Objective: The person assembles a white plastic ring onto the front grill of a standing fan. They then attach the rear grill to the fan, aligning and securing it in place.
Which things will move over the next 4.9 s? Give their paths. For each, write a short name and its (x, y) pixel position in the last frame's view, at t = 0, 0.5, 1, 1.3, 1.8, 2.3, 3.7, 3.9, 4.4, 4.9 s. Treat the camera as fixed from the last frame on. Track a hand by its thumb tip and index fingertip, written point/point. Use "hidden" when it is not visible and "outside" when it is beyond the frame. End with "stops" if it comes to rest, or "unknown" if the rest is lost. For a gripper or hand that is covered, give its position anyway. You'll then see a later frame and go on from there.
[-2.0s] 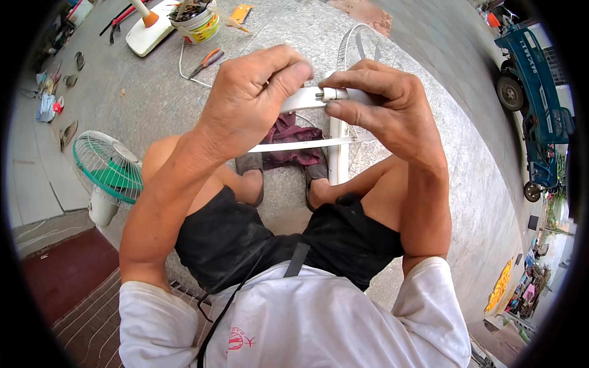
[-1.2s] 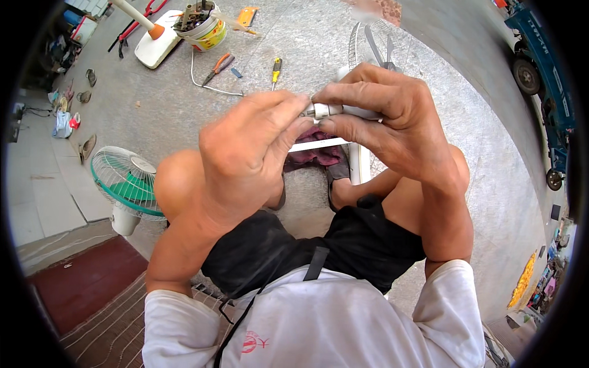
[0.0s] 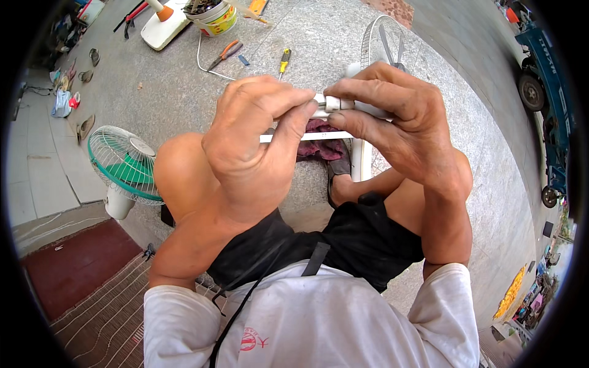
left hand: (305, 111)/(307, 98) (310, 115)/(307, 102) (306, 124)/(308, 110) (305, 121)/(308, 110) (308, 123)/(308, 114) (308, 118)/(304, 108) (308, 127)/(311, 110) (305, 130)/(308, 112) (308, 127)/(310, 113) (305, 130)/(305, 117)
right hand: (342, 120)/(338, 93) (339, 124)/(336, 93) (340, 125)/(335, 97) (337, 125)/(332, 101) (341, 123)/(335, 99) (338, 127)/(332, 99) (338, 126)/(332, 101) stops

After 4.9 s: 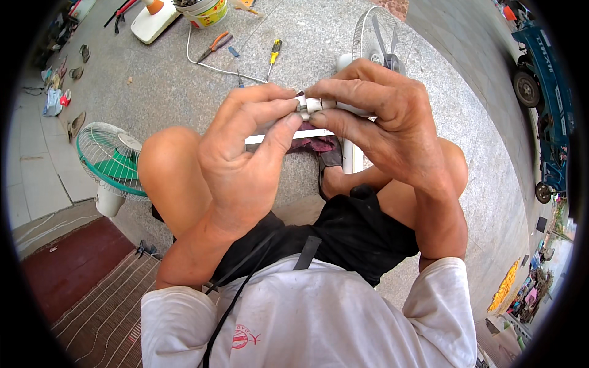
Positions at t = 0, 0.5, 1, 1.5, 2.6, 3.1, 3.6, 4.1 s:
white plastic fan guard ring: (306, 120) (303, 120) (296, 145) (301, 149) (316, 137) (312, 137) stops
left hand: (293, 120)/(293, 106) (292, 122)/(292, 110) (282, 152)/(282, 141) (283, 157)/(282, 147) (297, 148)/(299, 137) (298, 151)/(296, 138) stops
right hand: (327, 119)/(318, 92) (325, 120)/(315, 94) (311, 150)/(300, 127) (316, 154)/(317, 131) (339, 140)/(339, 128) stops

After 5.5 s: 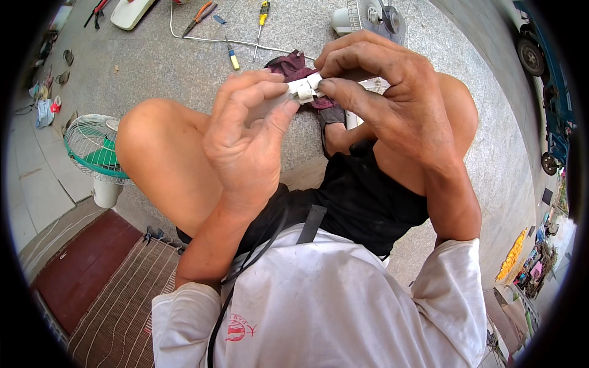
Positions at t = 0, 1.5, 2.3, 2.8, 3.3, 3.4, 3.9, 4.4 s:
left hand: (290, 102)/(283, 91) (292, 104)/(284, 95) (295, 104)/(286, 89) (293, 106)/(288, 93) (293, 113)/(292, 97) (289, 110)/(289, 93) (281, 122)/(294, 98) (278, 120)/(295, 96)

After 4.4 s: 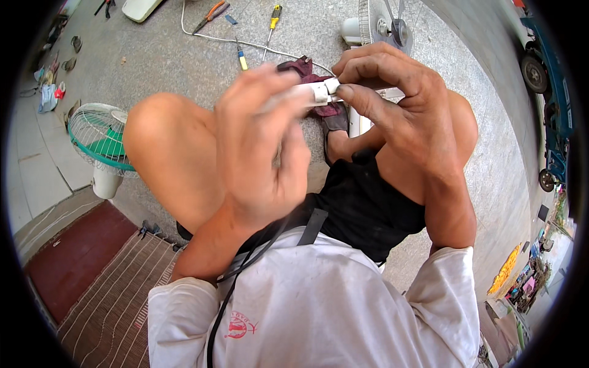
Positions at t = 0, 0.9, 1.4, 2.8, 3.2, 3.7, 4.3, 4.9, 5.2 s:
white plastic fan guard ring: (315, 94) (308, 88) (309, 85) (344, 70) (322, 59) (370, 85) (366, 36) (328, 54) (320, 42)
left hand: (290, 124)/(310, 103) (290, 89)/(291, 77) (287, 77)/(290, 68) (330, 50)/(333, 38) (318, 7)/outside (432, 15)/outside outside unknown
right hand: (348, 96)/(349, 84) (350, 84)/(341, 65) (353, 83)/(347, 60) (384, 59)/(386, 37) (390, 25)/outside (492, 76)/(515, 47) unknown

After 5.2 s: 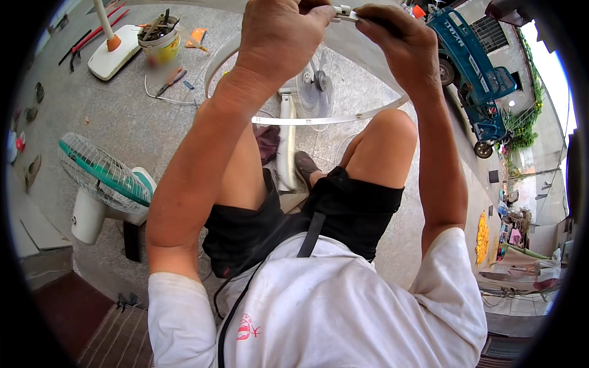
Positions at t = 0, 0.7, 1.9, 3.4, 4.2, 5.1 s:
white plastic fan guard ring: (309, 70) (353, 82) (386, 103) (332, 64) (310, 69) (308, 72)
left hand: (331, 12)/(327, 12) (370, 36)/(369, 35) (421, 50)/(416, 49) (335, 38)/(331, 38) (280, 46)/(277, 42) (271, 54)/(271, 51)
right hand: (364, 27)/(361, 14) (386, 51)/(384, 45) (431, 69)/(429, 64) (348, 48)/(345, 44) (328, 43)/(326, 41) (326, 48)/(325, 46)

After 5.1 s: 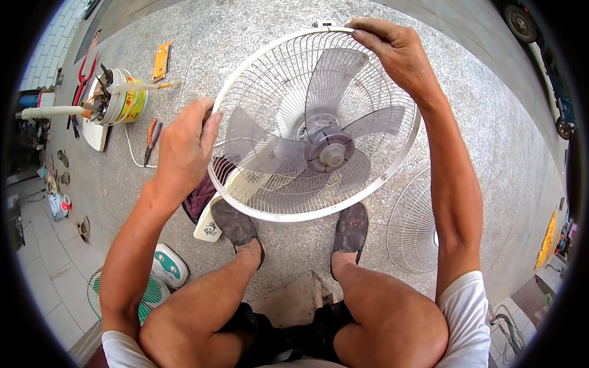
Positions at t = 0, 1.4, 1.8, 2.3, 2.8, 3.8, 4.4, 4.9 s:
white plastic fan guard ring: (315, 123) (306, 148) (305, 150) (304, 152) (308, 149) (309, 145) (310, 146) (305, 150)
left hand: (215, 116)/(215, 105) (206, 158)/(205, 149) (204, 159)/(204, 152) (208, 160)/(205, 152) (204, 160)/(202, 152) (206, 161)/(204, 153) (209, 160)/(207, 153) (242, 201)/(238, 196)
right hand: (353, 37)/(349, 27) (396, 151)/(394, 147) (396, 150)/(391, 148) (397, 148)/(392, 146) (397, 151)/(392, 146) (406, 139)/(402, 133) (408, 143)/(404, 135) (388, 160)/(388, 155)

